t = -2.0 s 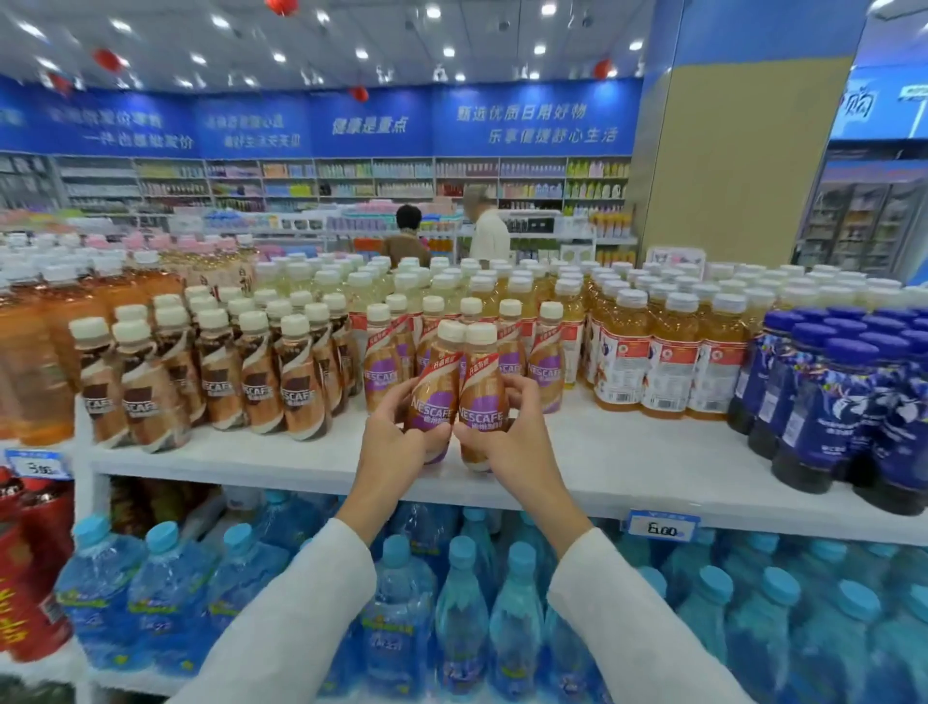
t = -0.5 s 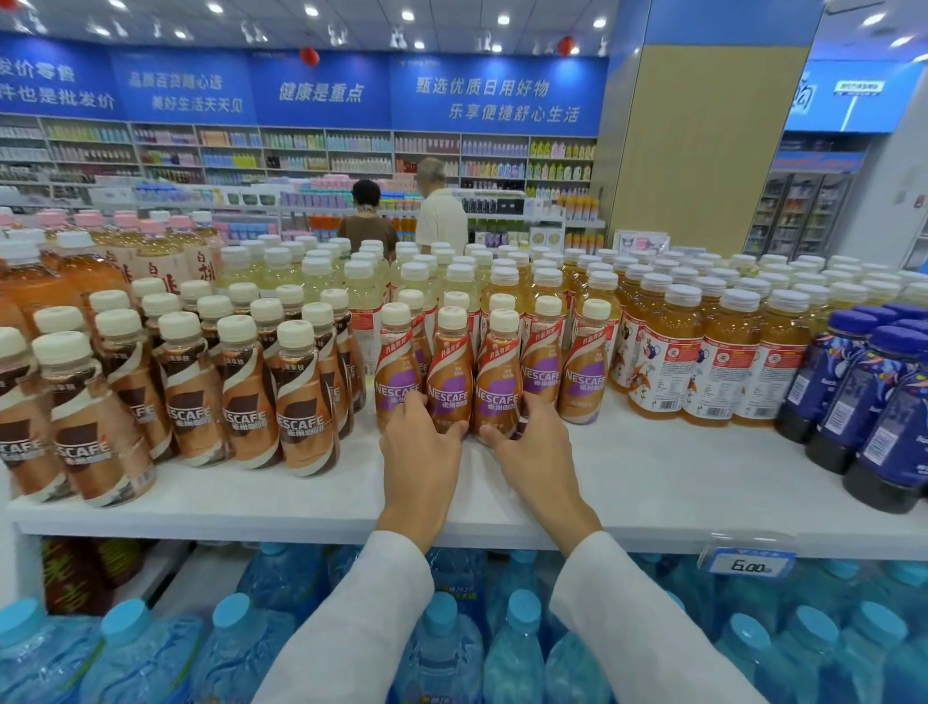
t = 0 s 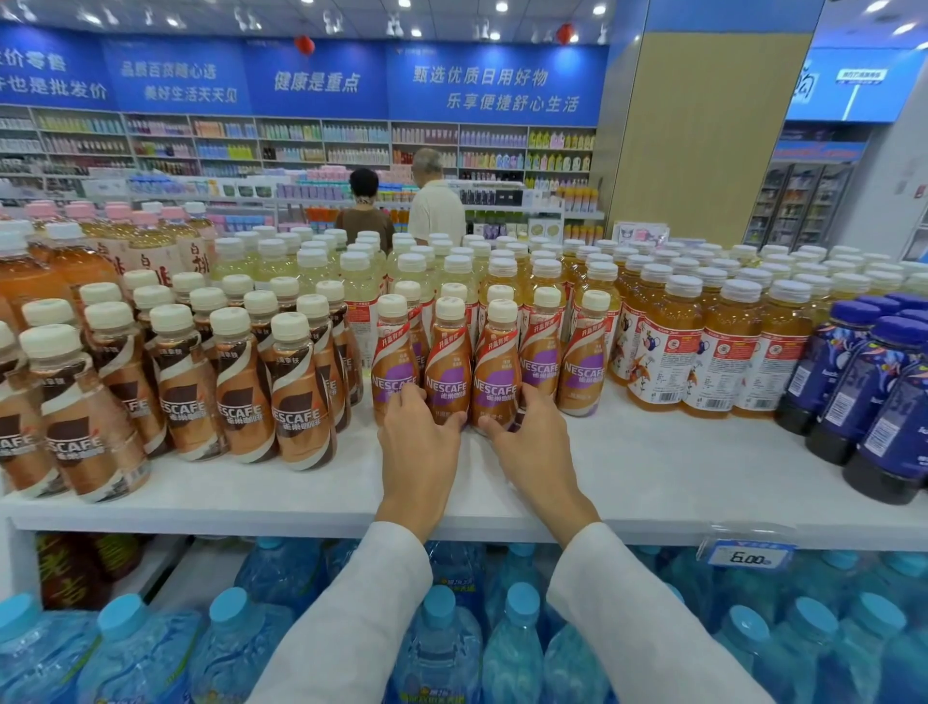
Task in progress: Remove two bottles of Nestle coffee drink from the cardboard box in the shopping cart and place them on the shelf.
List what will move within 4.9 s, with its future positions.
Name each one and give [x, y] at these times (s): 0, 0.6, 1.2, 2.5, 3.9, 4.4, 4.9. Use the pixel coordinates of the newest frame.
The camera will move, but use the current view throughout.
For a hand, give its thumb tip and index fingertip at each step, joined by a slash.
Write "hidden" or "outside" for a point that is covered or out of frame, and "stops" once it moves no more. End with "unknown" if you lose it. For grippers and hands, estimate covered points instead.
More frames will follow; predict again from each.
left hand: [464, 407]/[427, 388] [465, 405]/[426, 388] [457, 429]/[428, 408] unknown
right hand: [479, 411]/[508, 380] [481, 411]/[509, 380] [498, 447]/[517, 413] outside outside outside outside

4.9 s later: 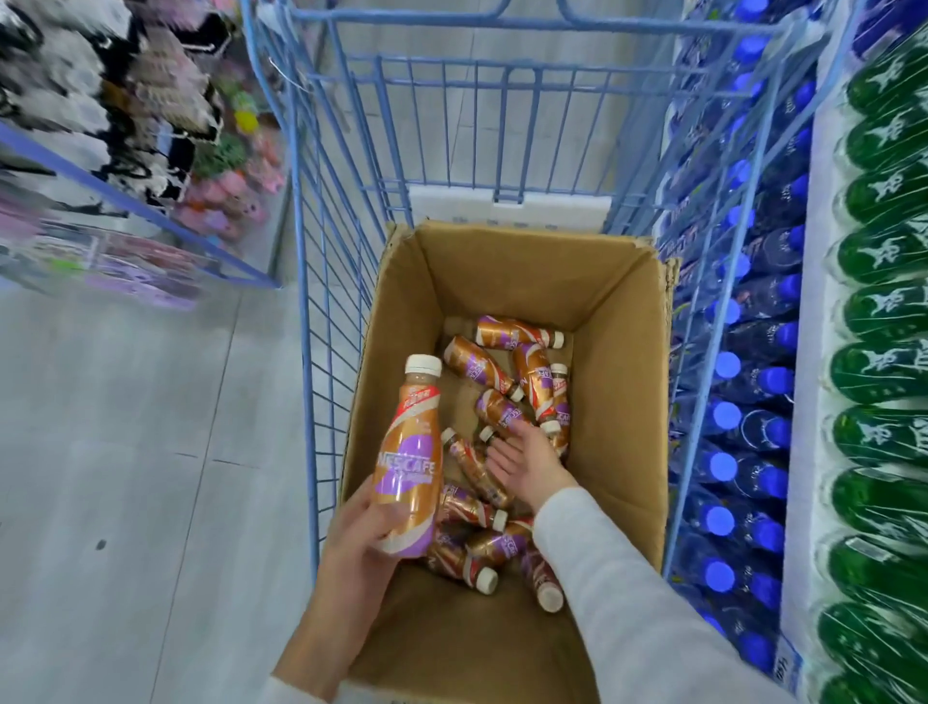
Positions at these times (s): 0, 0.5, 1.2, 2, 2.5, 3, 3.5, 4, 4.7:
purple-label Nescafe bottle: [410, 457] [395, 546] outside hidden hidden hidden hidden hidden hidden
purple-label Nescafe bottle: [505, 415] [504, 417] outside hidden hidden hidden hidden hidden hidden
right hand: [505, 418]/[499, 436] [500, 397]/[505, 417] outside unknown

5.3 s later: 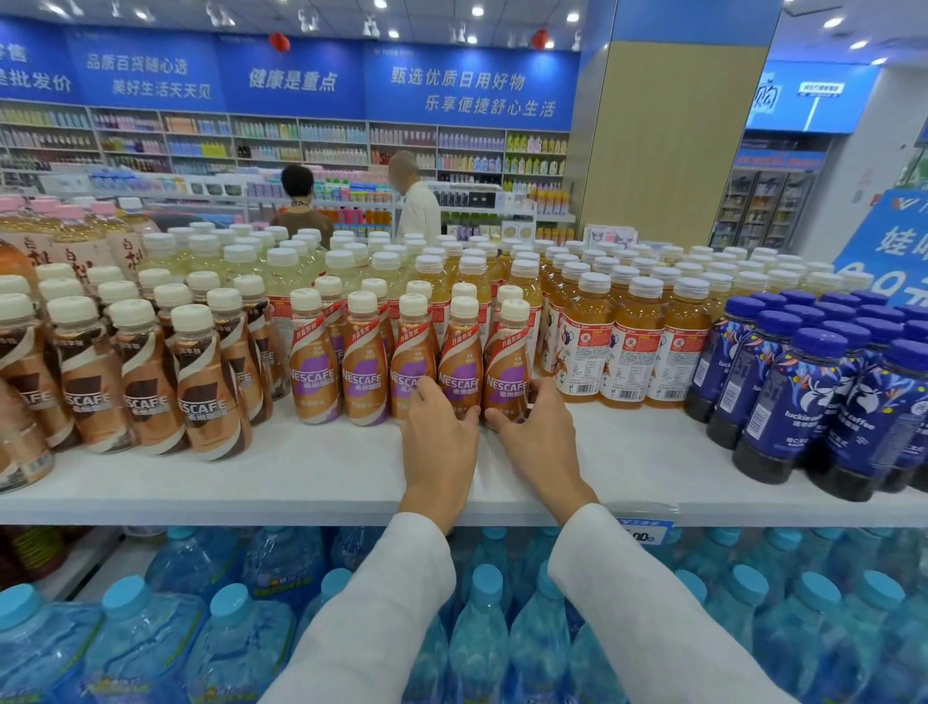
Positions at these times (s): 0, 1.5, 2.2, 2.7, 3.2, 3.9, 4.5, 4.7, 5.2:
left hand: [477, 399]/[441, 382] outside unknown
right hand: [486, 407]/[523, 377] outside unknown

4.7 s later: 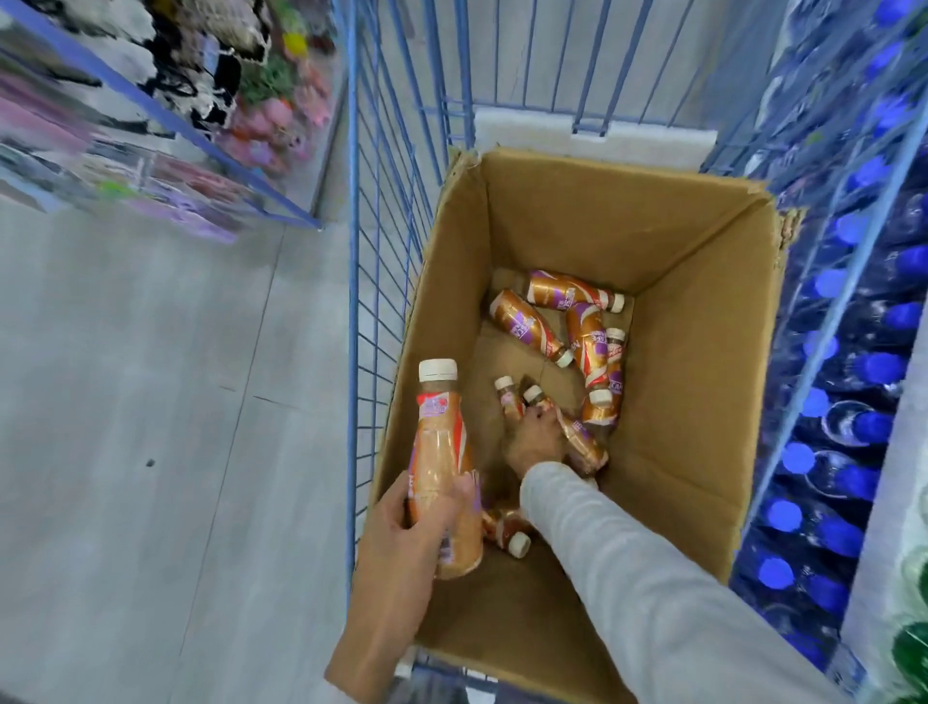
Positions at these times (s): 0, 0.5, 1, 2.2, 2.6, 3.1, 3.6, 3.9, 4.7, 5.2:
purple-label Nescafe bottle: [442, 472] [411, 527] hidden hidden hidden hidden hidden hidden hidden hidden
purple-label Nescafe bottle: [513, 411] [533, 431] outside hidden hidden hidden hidden hidden hidden hidden
left hand: [452, 483]/[433, 467] [434, 562]/[419, 504] unknown
right hand: [507, 439]/[536, 410] [495, 473]/[540, 442] unknown

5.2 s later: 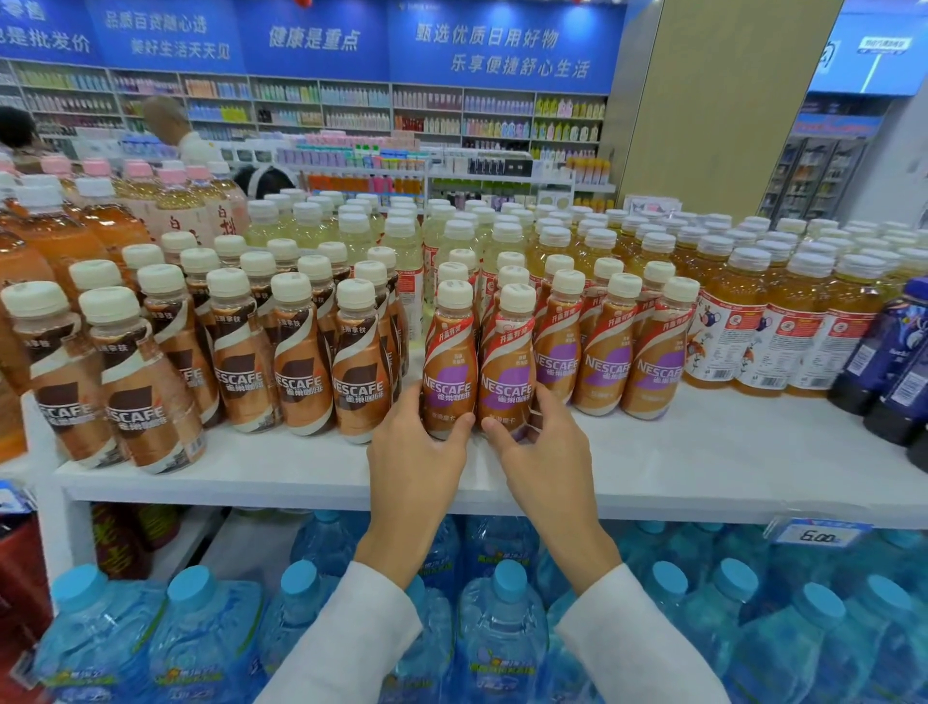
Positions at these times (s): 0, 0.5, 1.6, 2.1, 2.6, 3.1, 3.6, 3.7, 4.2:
right hand: [484, 417]/[519, 380] [496, 441]/[518, 400] outside unknown

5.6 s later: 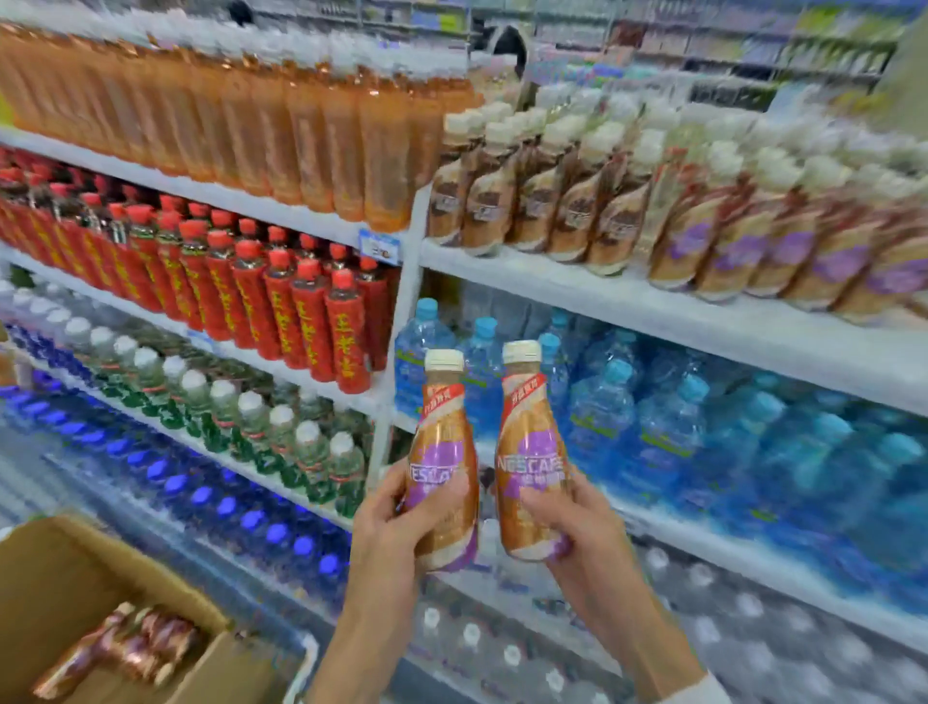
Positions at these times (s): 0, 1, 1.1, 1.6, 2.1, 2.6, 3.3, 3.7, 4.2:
purple-label Nescafe bottle: [442, 462] [828, 258] [814, 262] [809, 262] [805, 256] [807, 246] [813, 246] [816, 250] hidden
purple-label Nescafe bottle: [529, 453] [902, 270] [882, 274] [874, 277] [862, 269] [858, 261] [865, 260] [878, 262] hidden
left hand: [482, 499]/[468, 466] [848, 279]/[818, 240] [830, 283]/[793, 239] [807, 318]/[776, 260] [792, 314]/[758, 271] [791, 305]/[763, 280] [786, 307]/[762, 274] [759, 353]/[738, 320] [449, 554]/[430, 530]
right hand: [527, 509]/[515, 468] [869, 298]/[882, 276] [846, 306]/[873, 275] [818, 319]/[865, 285] [816, 319]/[857, 295] [813, 307]/[852, 287] [818, 314]/[842, 295] [826, 375]/[837, 351] [539, 537]/[536, 517]

